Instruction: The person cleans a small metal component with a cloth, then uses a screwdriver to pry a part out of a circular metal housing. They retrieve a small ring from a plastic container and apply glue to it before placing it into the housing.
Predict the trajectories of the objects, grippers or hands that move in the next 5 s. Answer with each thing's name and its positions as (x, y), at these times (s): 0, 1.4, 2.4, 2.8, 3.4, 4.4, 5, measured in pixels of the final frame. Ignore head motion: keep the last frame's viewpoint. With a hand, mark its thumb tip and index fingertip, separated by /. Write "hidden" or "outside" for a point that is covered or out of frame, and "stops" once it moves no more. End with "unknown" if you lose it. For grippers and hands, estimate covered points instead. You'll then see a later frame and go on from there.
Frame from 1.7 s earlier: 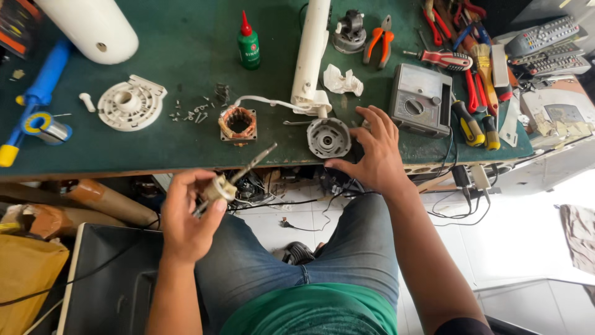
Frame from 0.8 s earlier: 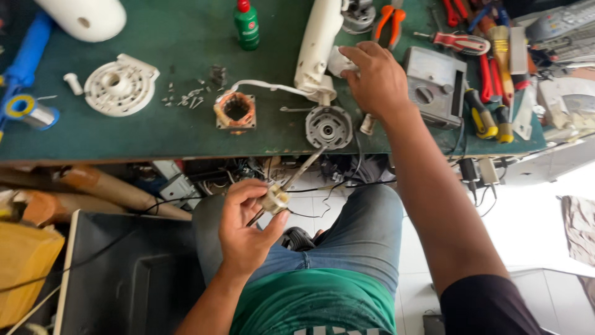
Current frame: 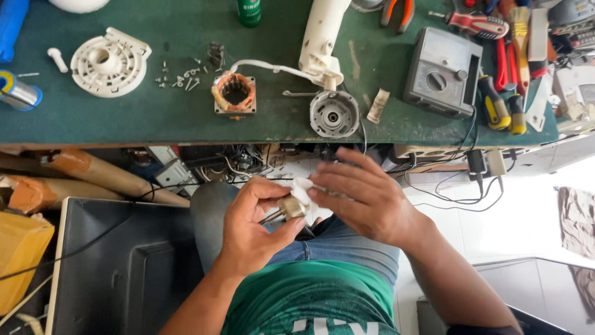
metal rotor with shaft: (292, 207) (292, 212) (300, 222) (303, 201) (302, 196) (298, 192) (297, 198)
white cleaning cloth: (305, 193) (313, 233) (317, 246) (318, 217) (321, 218) (337, 218) (349, 218)
left hand: (302, 222)/(289, 193) (303, 235)/(279, 185) (303, 245)/(296, 186) (308, 219)/(298, 173) (306, 206)/(309, 159) (306, 216)/(293, 170) (303, 219)/(290, 173)
right hand: (320, 205)/(310, 196) (306, 220)/(306, 214) (311, 232)/(309, 236) (316, 212)/(314, 210) (316, 209)/(314, 219) (338, 215)/(337, 210) (350, 220)/(351, 211)

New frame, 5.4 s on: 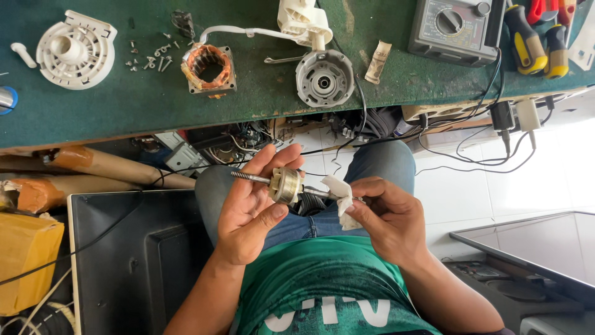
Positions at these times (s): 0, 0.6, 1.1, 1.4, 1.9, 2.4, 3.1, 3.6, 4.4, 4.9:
metal rotor with shaft: (285, 186) (303, 196) (292, 186) (188, 150) outside outside outside stops
white cleaning cloth: (343, 202) (328, 216) (329, 208) (355, 191) (368, 195) (389, 159) (319, 101) (240, 87) (267, 100) (279, 107)
round metal motor housing: (324, 79) (324, 79) (324, 79) (324, 79) (324, 79) (324, 79) (324, 79) (324, 79) (318, 84) (274, 61)
red and white screwdriver: hidden outside outside outside outside outside outside outside (507, 96) (373, 180)
left hand: (287, 207)/(271, 148) (309, 223)/(289, 171) (298, 209)/(267, 168) (188, 162)/(157, 138) outside outside (308, 106)/(326, 83) (237, 94)/(234, 71) (328, 118)/(312, 81) (272, 84)/(278, 94)
right hand: (348, 206)/(350, 196) (327, 211)/(331, 201) (332, 210)/(335, 203) (359, 192)/(361, 185) (375, 194)/(373, 188) (401, 170)/(400, 156) (325, 109)/(329, 112) outside (477, 110)/(477, 87) (360, 193)/(361, 176)

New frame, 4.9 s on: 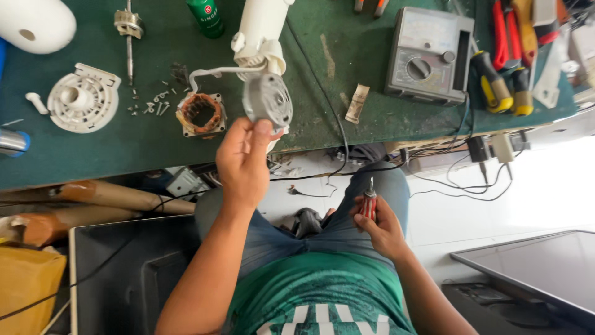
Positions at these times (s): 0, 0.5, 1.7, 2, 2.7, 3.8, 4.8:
round metal motor housing: (268, 101) (291, 115) (281, 121) (286, 120) (293, 116) (296, 122) (301, 121)
red and white screwdriver: (369, 205) (348, 209) (349, 206) (349, 205) (348, 205) (362, 205) (322, 128)
left hand: (266, 123)/(272, 130) (274, 126)/(254, 115) (259, 133)/(248, 119) (275, 140)/(254, 117) (285, 139)/(268, 109) (306, 147)/(268, 110) (314, 142)/(280, 100)
right hand: (356, 217)/(357, 200) (339, 219)/(339, 207) (341, 214)/(343, 202) (341, 214)/(343, 203) (341, 214)/(342, 203) (354, 218)/(356, 194) (320, 131)/(318, 116)

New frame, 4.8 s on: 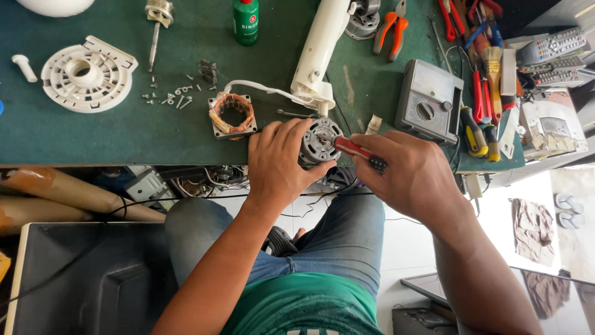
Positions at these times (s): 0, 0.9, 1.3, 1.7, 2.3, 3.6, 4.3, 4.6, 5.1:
red and white screwdriver: (358, 152) (357, 145) (357, 149) (348, 148) (355, 152) (354, 153) (387, 122) (397, 112) (361, 101)
right hand: (355, 154)/(353, 140) (357, 150)/(348, 138) (357, 155)/(355, 140) (354, 157)/(348, 146) (356, 158)/(352, 143) (354, 160)/(352, 146) (380, 128)/(408, 111) (390, 122)/(417, 87) (375, 58)/(376, 63)

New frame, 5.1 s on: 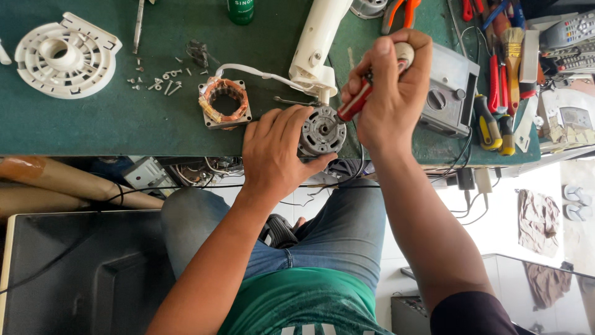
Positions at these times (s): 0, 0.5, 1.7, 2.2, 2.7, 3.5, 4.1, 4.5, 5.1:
red and white screwdriver: (367, 88) (348, 84) (370, 120) (367, 112) (363, 105) (355, 102) (353, 91) (350, 97) (354, 96)
right hand: (385, 39)/(386, 45) (351, 29)/(356, 36) (370, 129)/(369, 110) (366, 129)/(364, 107) (368, 121)/(364, 107) (357, 118)/(355, 103) (354, 111)/(353, 96) (351, 116)/(354, 100) (353, 115)/(356, 102)

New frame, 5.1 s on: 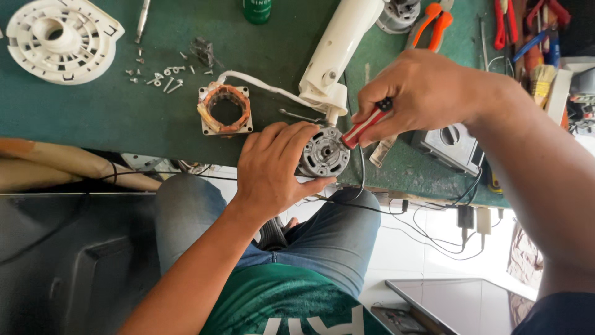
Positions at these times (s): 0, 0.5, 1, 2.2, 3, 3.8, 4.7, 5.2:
round metal motor housing: (325, 153) (326, 152) (324, 151) (325, 154) (323, 153) (331, 150) (313, 143) (297, 142)
red and white screwdriver: (365, 124) (367, 123) (368, 130) (356, 140) (419, 172) (399, 192) (394, 180) hidden
left hand: (335, 174)/(315, 128) (337, 174)/(317, 127) (334, 175)/(315, 128) (335, 176)/(315, 131) (332, 179)/(311, 127) (343, 178)/(336, 121) (320, 162)/(321, 110) (318, 165)/(311, 112)
right hand: (361, 144)/(367, 130) (362, 142)/(365, 129) (363, 149)/(374, 134) (346, 158)/(358, 148) (402, 179)/(421, 161) (388, 203)/(410, 185) (381, 182)/(405, 167) (339, 167)/(351, 145)

